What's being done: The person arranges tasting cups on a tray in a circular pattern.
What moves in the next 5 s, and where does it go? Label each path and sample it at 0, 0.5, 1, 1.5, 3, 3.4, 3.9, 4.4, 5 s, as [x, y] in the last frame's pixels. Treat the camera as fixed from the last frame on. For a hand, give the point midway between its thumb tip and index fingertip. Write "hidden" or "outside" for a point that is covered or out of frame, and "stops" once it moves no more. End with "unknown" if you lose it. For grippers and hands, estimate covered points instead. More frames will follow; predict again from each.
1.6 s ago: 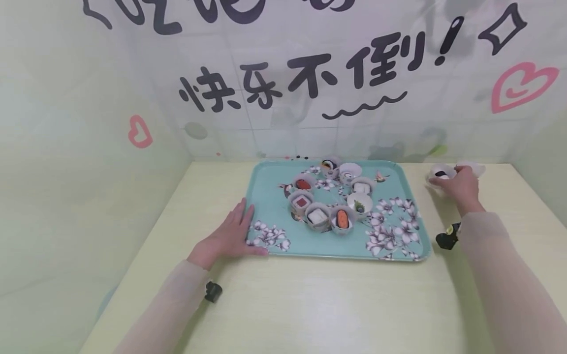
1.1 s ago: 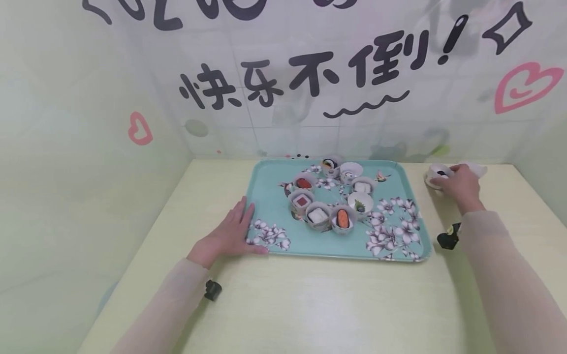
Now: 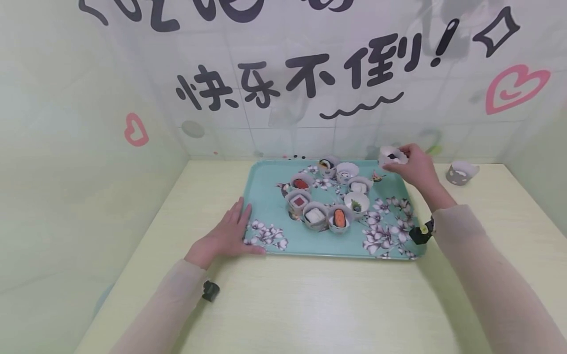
white tasting cup with black-and-white sushi: [391, 157] [362, 158] [332, 163] [318, 165] [295, 166] [296, 172] stops
right hand: [385, 158] [354, 159] [325, 164] [312, 166] [290, 166] [293, 171] [302, 157] [341, 145] [403, 136]

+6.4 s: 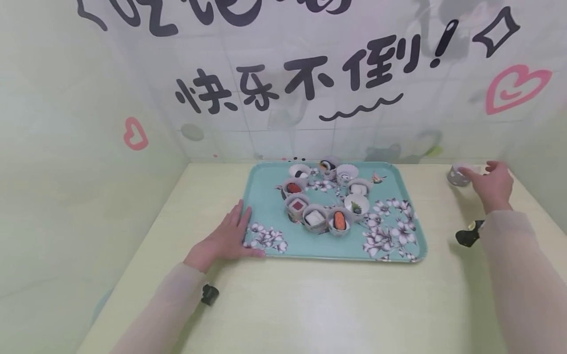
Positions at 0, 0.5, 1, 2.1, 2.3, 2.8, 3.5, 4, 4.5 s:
gray dotted tasting cup with paper liner: [461, 175] [461, 174] [457, 173] [392, 151] [366, 147] [315, 147] [311, 153] stops
right hand: [468, 164] [463, 169] [458, 166] [384, 146] [359, 140] [308, 141] [305, 151] [308, 154] [304, 155]

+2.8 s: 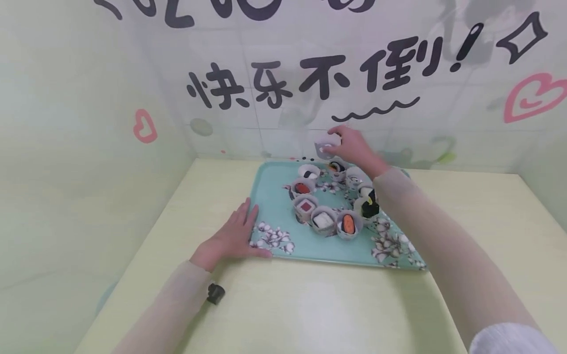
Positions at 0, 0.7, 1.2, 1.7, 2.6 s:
gray dotted tasting cup with paper liner: [328, 148] [323, 154] [326, 157] [321, 158] hidden
right hand: [319, 141] [315, 151] [318, 155] [315, 156] unknown

